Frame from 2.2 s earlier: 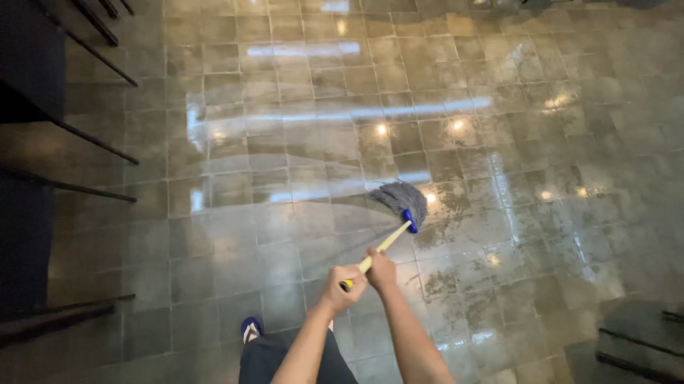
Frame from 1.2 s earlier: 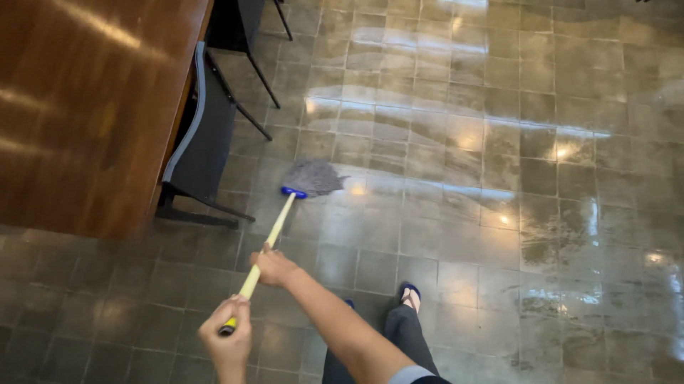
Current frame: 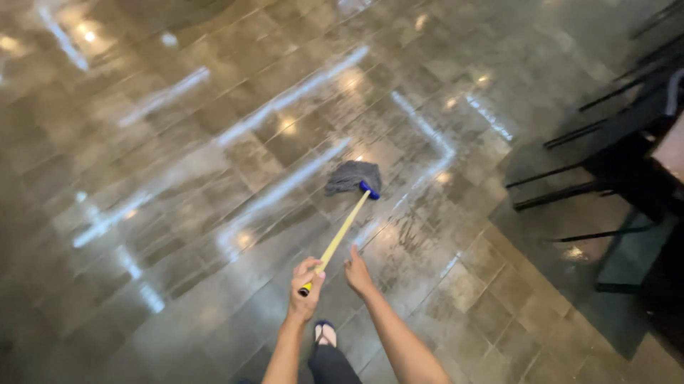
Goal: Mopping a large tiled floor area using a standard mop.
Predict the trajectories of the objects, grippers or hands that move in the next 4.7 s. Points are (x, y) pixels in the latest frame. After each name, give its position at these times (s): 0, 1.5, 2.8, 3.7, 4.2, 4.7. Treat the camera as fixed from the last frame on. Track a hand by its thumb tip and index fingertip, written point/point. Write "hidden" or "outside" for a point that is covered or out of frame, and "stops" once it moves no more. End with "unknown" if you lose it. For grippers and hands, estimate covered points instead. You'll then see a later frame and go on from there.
yellow-handled mop with gray strings: (344, 227) (415, 106) (520, 29) (533, 11) outside (606, 5)
left hand: (320, 273)/(322, 279) (392, 112)/(386, 94) (498, 40)/(499, 35) (499, 3)/(498, 3) (514, 3)/(512, 3) (556, 1)/(554, 1)
right hand: (345, 259)/(354, 242) (382, 128)/(382, 126) (493, 59)/(496, 62) (519, 37)/(519, 42) (562, 4)/(558, 11) (609, 37)/(607, 43)

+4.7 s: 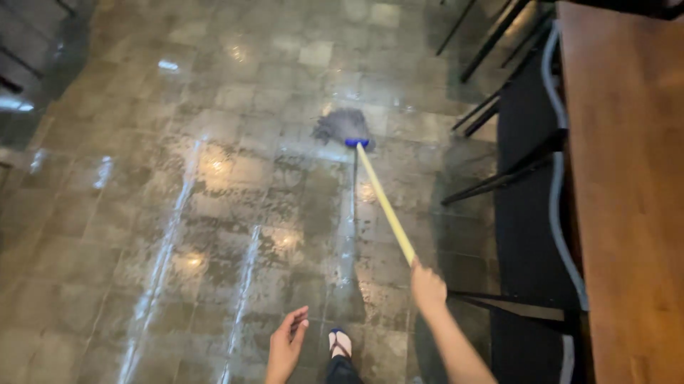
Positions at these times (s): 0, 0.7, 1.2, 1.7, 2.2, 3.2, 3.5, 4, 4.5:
yellow-handled mop with gray strings: (381, 195) (392, 152) (409, 253) (419, 151) (341, 234) (224, 230) (222, 312) (165, 330) outside
left hand: (306, 321)/(304, 308) (290, 325)/(290, 313) (341, 302)/(343, 289) (301, 310)/(301, 298) (300, 355)/(301, 339) outside outside outside outside
right hand: (415, 268)/(418, 265) (409, 199)/(414, 195) (423, 360)/(427, 338) (426, 200)/(430, 197) (347, 312)/(354, 296) (261, 286)/(266, 276) outside/(296, 370) (214, 380)/(223, 360) outside

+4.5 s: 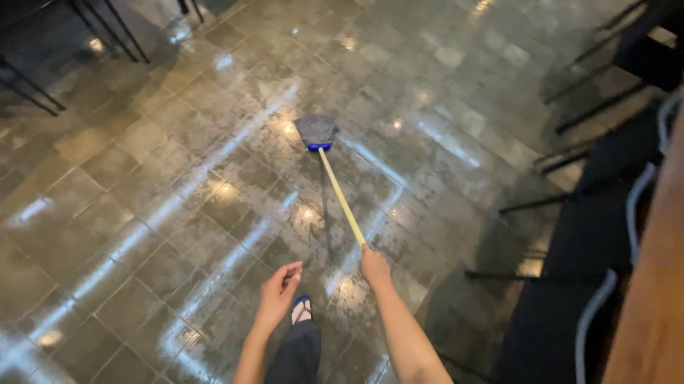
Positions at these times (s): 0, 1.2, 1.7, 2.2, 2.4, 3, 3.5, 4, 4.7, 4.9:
yellow-handled mop with gray strings: (337, 188) (391, 318) outside outside outside outside outside outside outside outside
left hand: (297, 276)/(299, 264) outside outside outside outside outside outside outside outside outside
right hand: (366, 251)/(365, 246) (368, 369)/(371, 373) outside outside outside outside outside outside outside outside

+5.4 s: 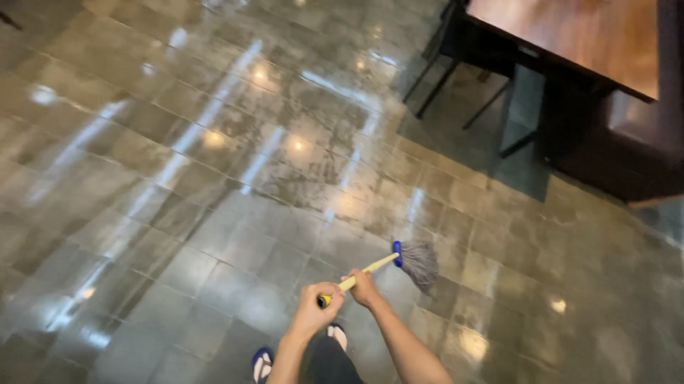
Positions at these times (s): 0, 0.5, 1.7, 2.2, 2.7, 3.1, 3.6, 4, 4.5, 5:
yellow-handled mop with gray strings: (375, 266) (170, 282) (440, 349) (361, 335) (123, 359) outside outside outside outside outside
left hand: (341, 296)/(341, 298) (115, 355)/(116, 377) (415, 366)/(413, 366) (313, 363)/(311, 367) outside outside outside outside outside outside
right hand: (342, 278)/(348, 279) (159, 318)/(166, 308) (406, 355)/(413, 345) (328, 340)/(333, 335) outside/(133, 371) outside outside outside outside outside

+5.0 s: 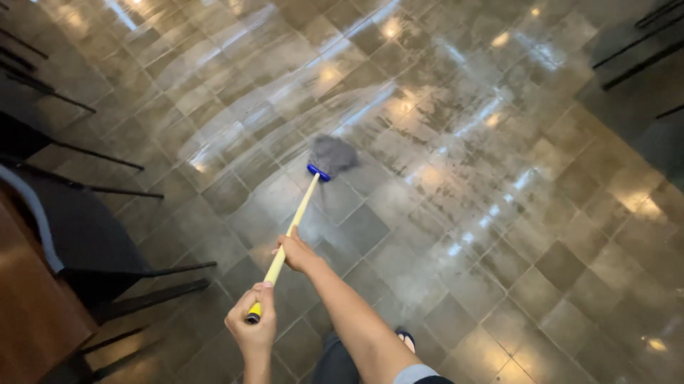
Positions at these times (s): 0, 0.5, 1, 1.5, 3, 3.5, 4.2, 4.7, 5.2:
yellow-handled mop with gray strings: (295, 223) (338, 252) outside outside outside outside outside outside outside
left hand: (265, 284)/(265, 297) (268, 278)/(272, 285) outside outside outside outside outside outside outside
right hand: (273, 253)/(277, 248) (309, 265)/(310, 258) (474, 371)/(477, 364) outside outside outside outside outside outside

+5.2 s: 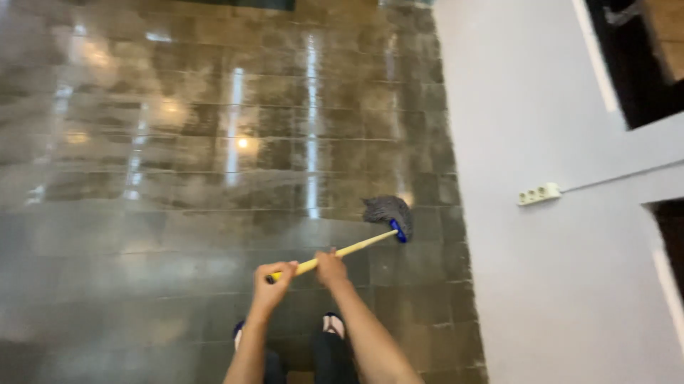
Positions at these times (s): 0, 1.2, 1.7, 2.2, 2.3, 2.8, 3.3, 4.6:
yellow-handled mop with gray strings: (346, 251) (162, 368) (176, 364) (376, 283) (416, 280) (386, 296) outside (458, 370)
left hand: (293, 263)/(293, 271) outside outside (327, 299)/(328, 308) (376, 299)/(374, 303) (340, 345)/(337, 351) outside outside
right hand: (318, 265)/(319, 260) outside outside (341, 297)/(344, 292) (375, 290)/(381, 290) (343, 315)/(348, 310) outside (416, 380)/(419, 375)

